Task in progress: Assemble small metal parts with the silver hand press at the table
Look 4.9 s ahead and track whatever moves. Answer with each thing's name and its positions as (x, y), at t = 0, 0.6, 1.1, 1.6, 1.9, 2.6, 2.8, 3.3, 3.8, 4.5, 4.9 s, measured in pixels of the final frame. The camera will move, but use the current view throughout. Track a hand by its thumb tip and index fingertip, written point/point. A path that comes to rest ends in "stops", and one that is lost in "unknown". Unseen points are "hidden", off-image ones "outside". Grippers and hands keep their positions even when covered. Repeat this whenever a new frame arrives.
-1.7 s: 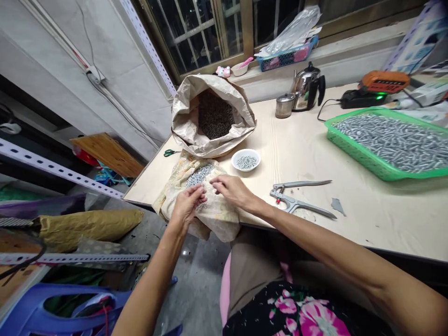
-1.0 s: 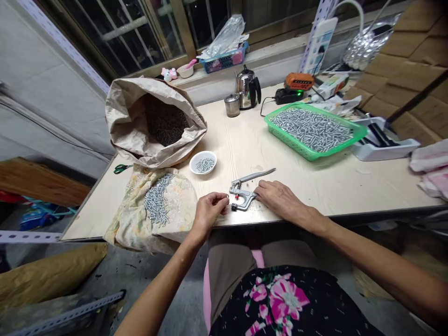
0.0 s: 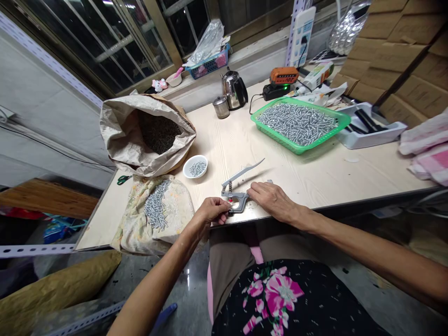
silver hand press pliers: (238, 191) (238, 195) (239, 197) (241, 197) (249, 192) (254, 197) (244, 197) (238, 197) (239, 180) (252, 177) (253, 176)
left hand: (235, 205)/(229, 209) (238, 211)/(231, 215) (240, 212)/(232, 216) (240, 202)/(236, 195) (251, 201)/(247, 186) (253, 201)/(251, 197) (247, 198)/(243, 179) (216, 215)/(215, 215) (222, 207)/(226, 204) (225, 200)/(228, 202) (219, 193)/(225, 197)
right hand: (254, 193)/(253, 198) (250, 199)/(251, 199) (253, 201)/(242, 177) (252, 199)/(252, 189) (256, 201)/(252, 186) (257, 198)/(258, 196) (258, 203)/(250, 186) (253, 198)/(253, 200) (255, 184)/(254, 183) (270, 183)/(268, 182) (270, 183)/(268, 181)

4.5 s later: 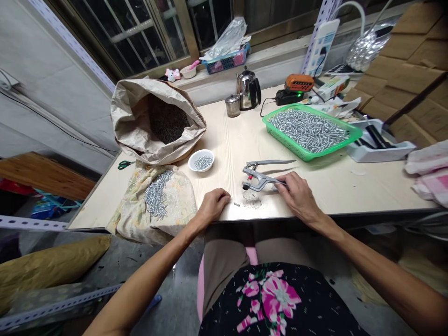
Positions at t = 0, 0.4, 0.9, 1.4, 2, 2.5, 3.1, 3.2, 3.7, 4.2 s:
silver hand press pliers: (260, 176) (261, 176) (263, 176) (262, 176) (262, 179) (239, 185) (238, 193) stops
small silver metal pin: hidden hidden hidden hidden hidden hidden (224, 202) (227, 204) (231, 205) (232, 208)
left hand: (229, 196)/(231, 199) (224, 189)/(229, 194) (235, 204)/(236, 207) (211, 165)/(212, 167) (172, 175)/(172, 178) (170, 171)/(172, 173) (226, 202)/(224, 206) (229, 203)/(226, 208) (236, 205)/(228, 211) (235, 209)/(228, 215)
right hand: (278, 184)/(275, 184) (278, 184)/(275, 183) (279, 184)/(277, 184) (278, 184)/(277, 182) (276, 188)/(274, 185) (253, 192)/(250, 189) (255, 197)/(251, 198) (257, 198)/(252, 199) (256, 197)/(256, 201) (259, 198)/(256, 204)

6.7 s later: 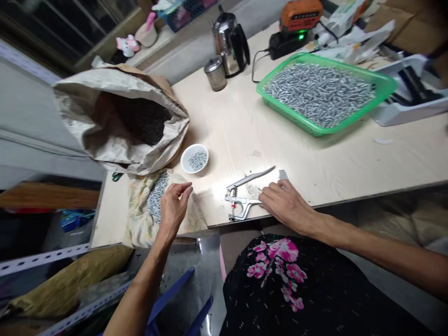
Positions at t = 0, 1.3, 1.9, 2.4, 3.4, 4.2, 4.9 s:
silver hand press pliers: (244, 196) (251, 177) (252, 177) (252, 176) (250, 178) (250, 186) (251, 188)
small silver metal part: hidden hidden hidden (240, 188) (242, 192) (243, 202) (245, 204)
left hand: (190, 186)/(191, 184) (218, 194)/(219, 195) (215, 198)/(221, 194) (244, 186)/(238, 191) (247, 191)/(238, 198) (249, 202)/(241, 207) (253, 203)/(242, 208)
right hand: (262, 200)/(266, 204) (268, 181)/(271, 184) (269, 181)/(269, 183) (272, 179)/(272, 186) (270, 180)/(271, 183) (266, 189)/(265, 196) (268, 190)/(268, 198)

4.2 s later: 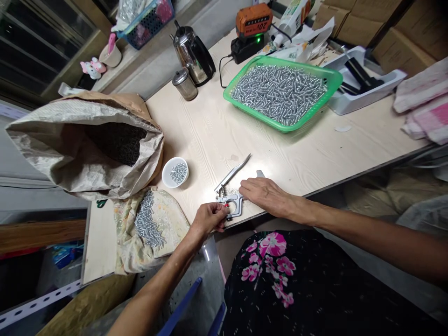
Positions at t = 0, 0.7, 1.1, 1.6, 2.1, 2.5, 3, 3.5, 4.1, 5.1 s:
silver hand press pliers: (232, 193) (233, 195) (232, 196) (233, 195) (230, 197) (240, 191) (245, 195) (233, 198) (236, 185) (236, 188)
small silver metal part: (227, 210) (229, 212) (228, 213) (228, 214) hidden hidden hidden hidden hidden (210, 196)
left hand: (233, 209)/(227, 215) (235, 210)/(227, 217) (235, 211)/(227, 217) (236, 211)/(228, 217) (228, 206)/(224, 206) (245, 201)/(241, 179) (245, 198)/(244, 200) (202, 200)/(204, 202) (215, 208)/(217, 208) (208, 194)/(211, 200)
right hand: (247, 194)/(247, 200) (248, 195)/(249, 202) (247, 194)/(250, 202) (245, 201)/(238, 182) (245, 195)/(242, 184) (249, 198)/(243, 182) (253, 192)/(252, 198) (246, 208)/(248, 202) (250, 193)/(252, 192) (248, 192)/(253, 195)

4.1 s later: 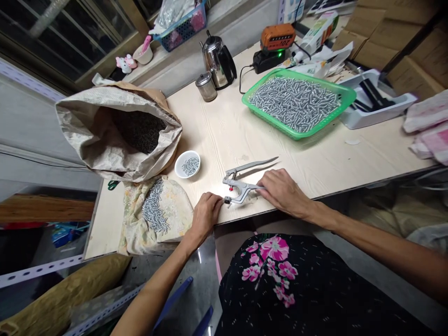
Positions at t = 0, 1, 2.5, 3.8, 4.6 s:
silver hand press pliers: (243, 183) (242, 186) (251, 189) stops
small silver metal part: hidden (219, 188) hidden hidden (212, 180)
left hand: (222, 201)/(223, 201) (217, 186)/(219, 192) (232, 200)/(236, 198) (237, 198)/(237, 197) (209, 178)/(212, 185)
right hand: (258, 188)/(260, 189) (255, 189)/(260, 192) (221, 152)/(218, 154) (195, 126)/(195, 126) (216, 179)/(211, 175)

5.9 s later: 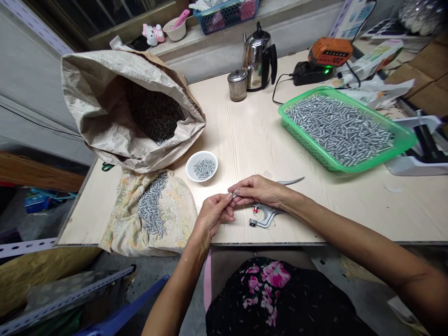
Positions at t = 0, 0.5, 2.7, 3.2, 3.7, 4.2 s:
small silver metal part: (233, 195) (236, 198) hidden hidden hidden (232, 216)

